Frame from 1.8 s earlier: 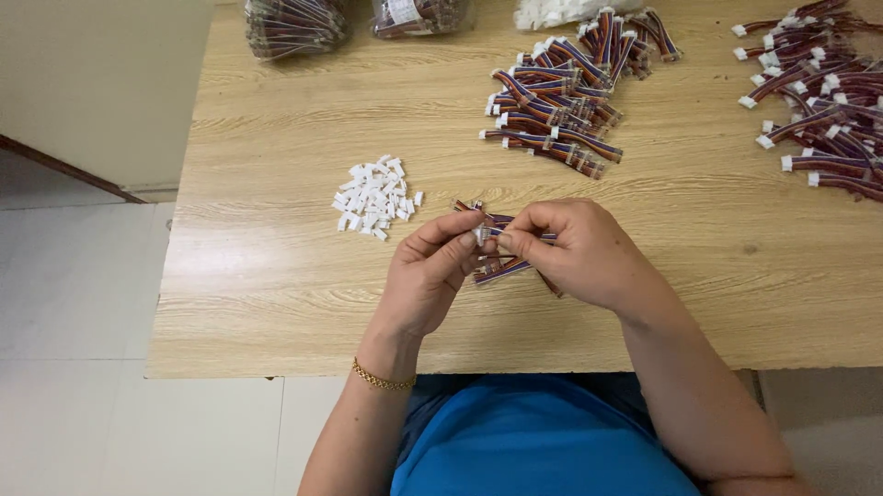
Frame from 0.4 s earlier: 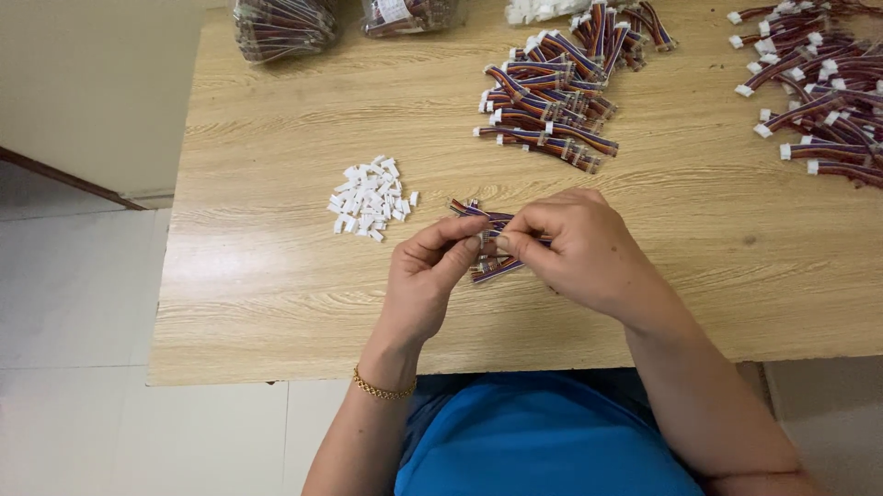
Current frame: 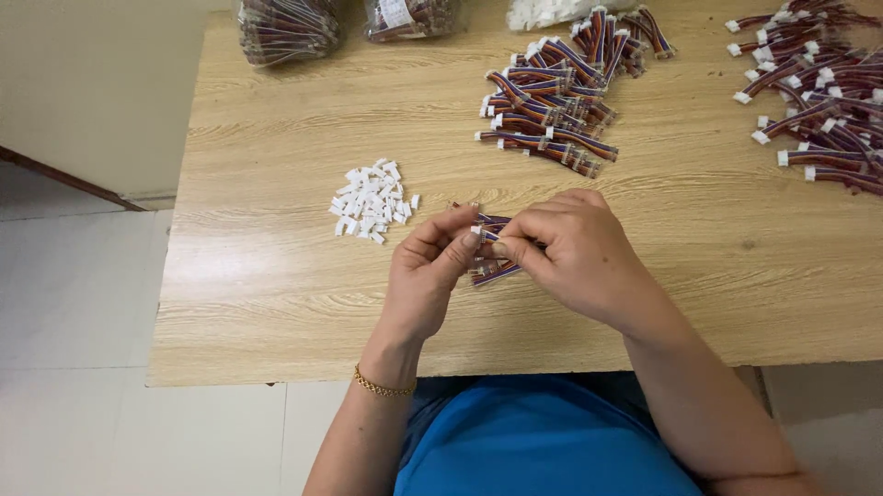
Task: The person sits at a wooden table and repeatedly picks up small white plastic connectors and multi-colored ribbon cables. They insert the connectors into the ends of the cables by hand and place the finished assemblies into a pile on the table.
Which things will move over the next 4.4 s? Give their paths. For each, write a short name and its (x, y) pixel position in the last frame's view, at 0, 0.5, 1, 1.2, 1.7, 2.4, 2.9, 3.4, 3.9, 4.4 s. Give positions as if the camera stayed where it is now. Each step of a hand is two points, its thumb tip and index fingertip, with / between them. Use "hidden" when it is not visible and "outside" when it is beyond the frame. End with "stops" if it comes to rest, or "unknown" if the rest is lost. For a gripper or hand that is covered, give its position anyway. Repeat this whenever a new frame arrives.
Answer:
multi-colored ribbon cable: (499, 236) (498, 233) (494, 232) (494, 232) (515, 212) (502, 214) (508, 212) (510, 215) (506, 219) (501, 227)
white plastic connector: (477, 233) (482, 233) (482, 232) (481, 232) (488, 208) (474, 210) (471, 206) (471, 209) (474, 210) (476, 224)
left hand: (474, 235)/(475, 212) (481, 238)/(484, 223) (481, 238)/(484, 224) (481, 239)/(484, 224) (460, 218)/(467, 201) (469, 226)/(475, 228) (463, 224)/(469, 226) (463, 225)/(469, 223) (478, 229)/(480, 225) (467, 221)/(476, 208)
right hand: (499, 239)/(506, 253) (502, 233)/(510, 241) (499, 232)/(511, 240) (498, 233)/(508, 246) (509, 205)/(511, 222) (502, 199)/(499, 201) (510, 213)/(507, 221) (516, 214)/(515, 225) (492, 227)/(494, 232) (493, 235)/(501, 243)

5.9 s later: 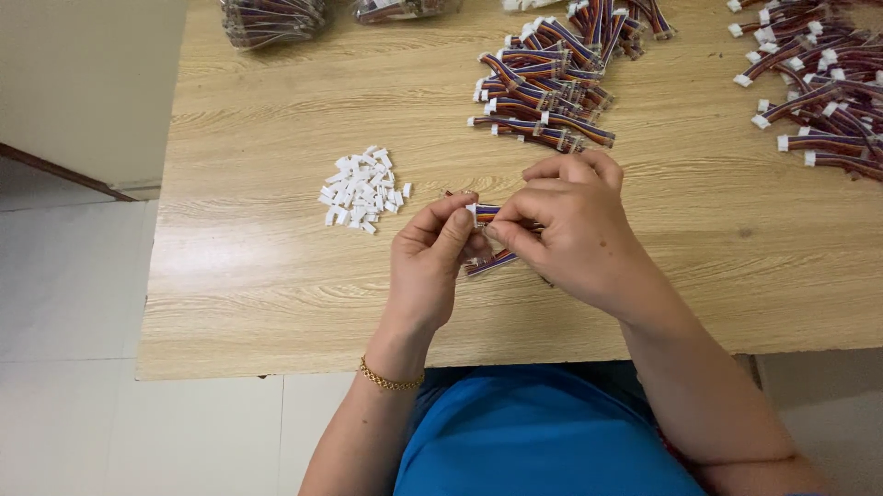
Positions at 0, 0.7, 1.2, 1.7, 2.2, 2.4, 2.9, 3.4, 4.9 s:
multi-colored ribbon cable: (493, 214) (492, 211) (492, 212) (489, 214) (518, 173) (505, 144) (491, 149) stops
white plastic connector: (472, 214) (474, 211) (473, 212) (474, 213) (486, 170) (469, 139) (455, 142) stops
multi-colored ribbon cable: hidden hidden hidden hidden hidden hidden (514, 217) (534, 207) (519, 227)
left hand: (465, 213)/(472, 199) (467, 213)/(472, 198) (468, 214)/(473, 199) (473, 218)/(476, 201) (486, 172)/(489, 160) (470, 136)/(467, 126) (488, 198)/(490, 179) (496, 237)/(498, 212) (515, 242)/(520, 240)
right hand: (494, 226)/(503, 233) (490, 218)/(501, 225) (497, 218)/(499, 220) (497, 222)/(504, 225) (537, 186)/(536, 183) (582, 216)/(574, 208) (547, 243)/(563, 223) (556, 212)/(558, 206) (526, 202)/(528, 191)

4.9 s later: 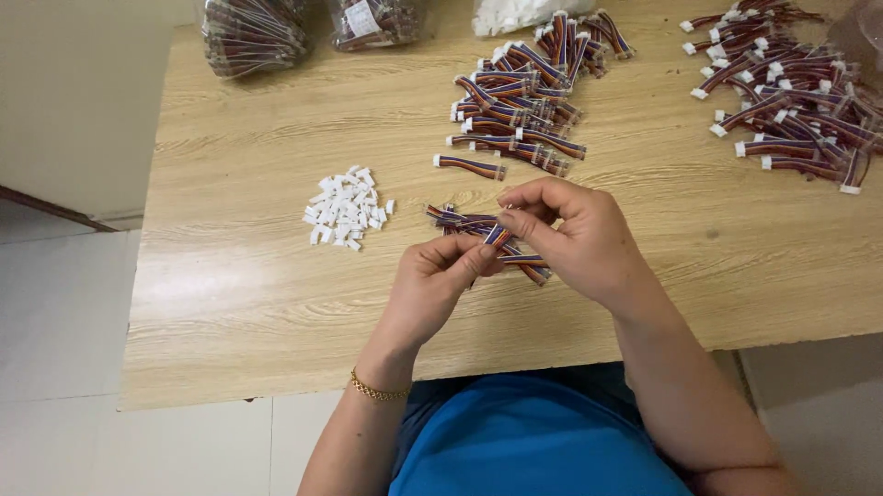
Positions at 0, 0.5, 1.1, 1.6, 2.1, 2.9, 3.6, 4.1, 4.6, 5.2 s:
multi-colored ribbon cable: (497, 236) (493, 241) (478, 257) (470, 262) (475, 249) (480, 227) (470, 247) stops
left hand: (494, 250)/(499, 248) (473, 260)/(471, 287) (467, 263)/(468, 261) (466, 269)/(465, 271) (380, 224)/(369, 211) (427, 229)/(419, 210) (437, 244)/(447, 223) stops
right hand: (502, 212)/(503, 201) (516, 218)/(511, 211) (480, 259)/(479, 257) (479, 263)/(477, 261) (476, 253)/(479, 256) (482, 229)/(486, 234) (476, 254)/(479, 264) (474, 254)/(479, 262) (475, 252)/(476, 262) (471, 255)/(471, 265)

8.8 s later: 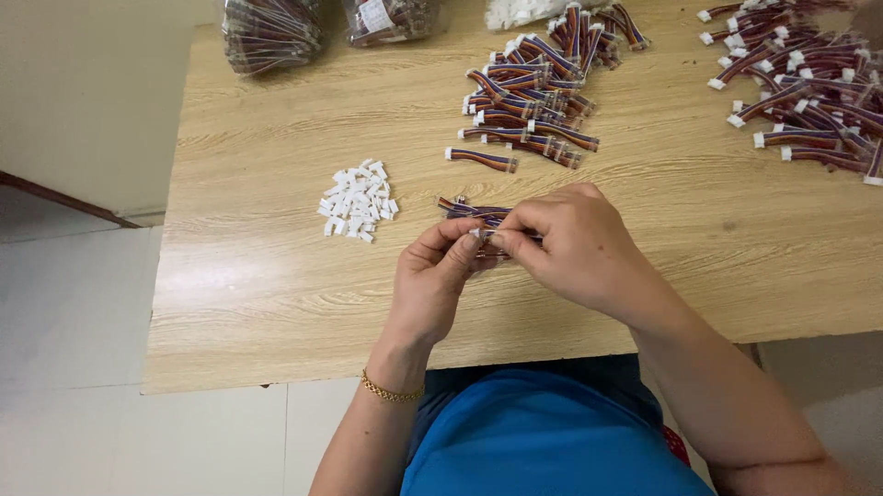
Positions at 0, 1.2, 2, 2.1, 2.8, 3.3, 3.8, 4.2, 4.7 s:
multi-colored ribbon cable: (493, 233) (492, 233) (504, 220) (508, 216) (492, 216) (494, 234) stops
white plastic connector: (476, 234) (479, 231) (465, 221) (469, 211) (465, 210) (474, 235) stops
left hand: (474, 238)/(480, 225) (476, 237)/(482, 225) (453, 216)/(459, 201) (442, 214)/(456, 202) (459, 227)/(465, 229) (463, 227)/(463, 210) (464, 228)/(473, 218) stops
right hand: (498, 234)/(512, 244) (491, 237)/(509, 243) (511, 237)/(521, 247) (517, 230)/(525, 241) (498, 217)/(490, 216) (492, 240)/(501, 248) (498, 264)/(502, 266) (498, 242)/(509, 249) (497, 242)/(510, 247)

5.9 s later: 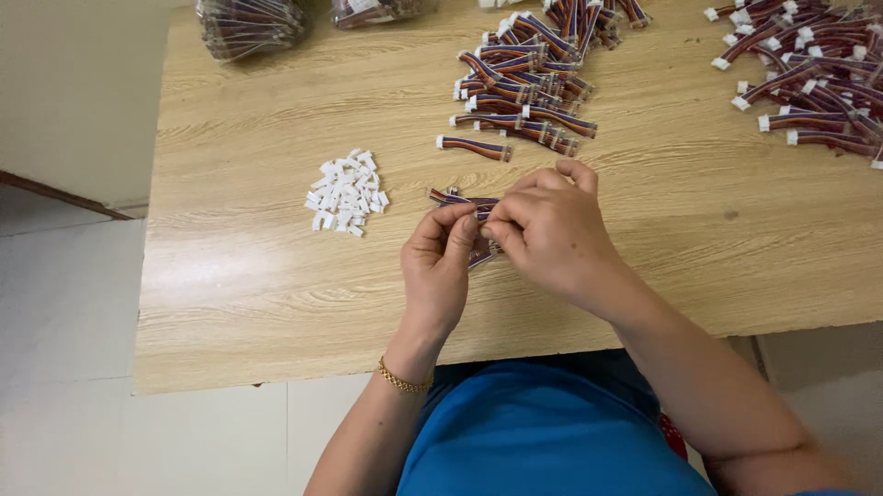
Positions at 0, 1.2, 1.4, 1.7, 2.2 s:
multi-colored ribbon cable: (484, 216) (492, 141) stops
white plastic connector: (475, 216) (462, 119) stops
left hand: (470, 220)/(473, 208) (471, 206)/(471, 184) (470, 235)/(469, 208) (478, 240)/(474, 214) (481, 236)/(477, 213)
right hand: (488, 226)/(496, 227) (523, 211)/(531, 193) (524, 206)/(534, 196) (519, 212)/(510, 179) (508, 213)/(521, 193)

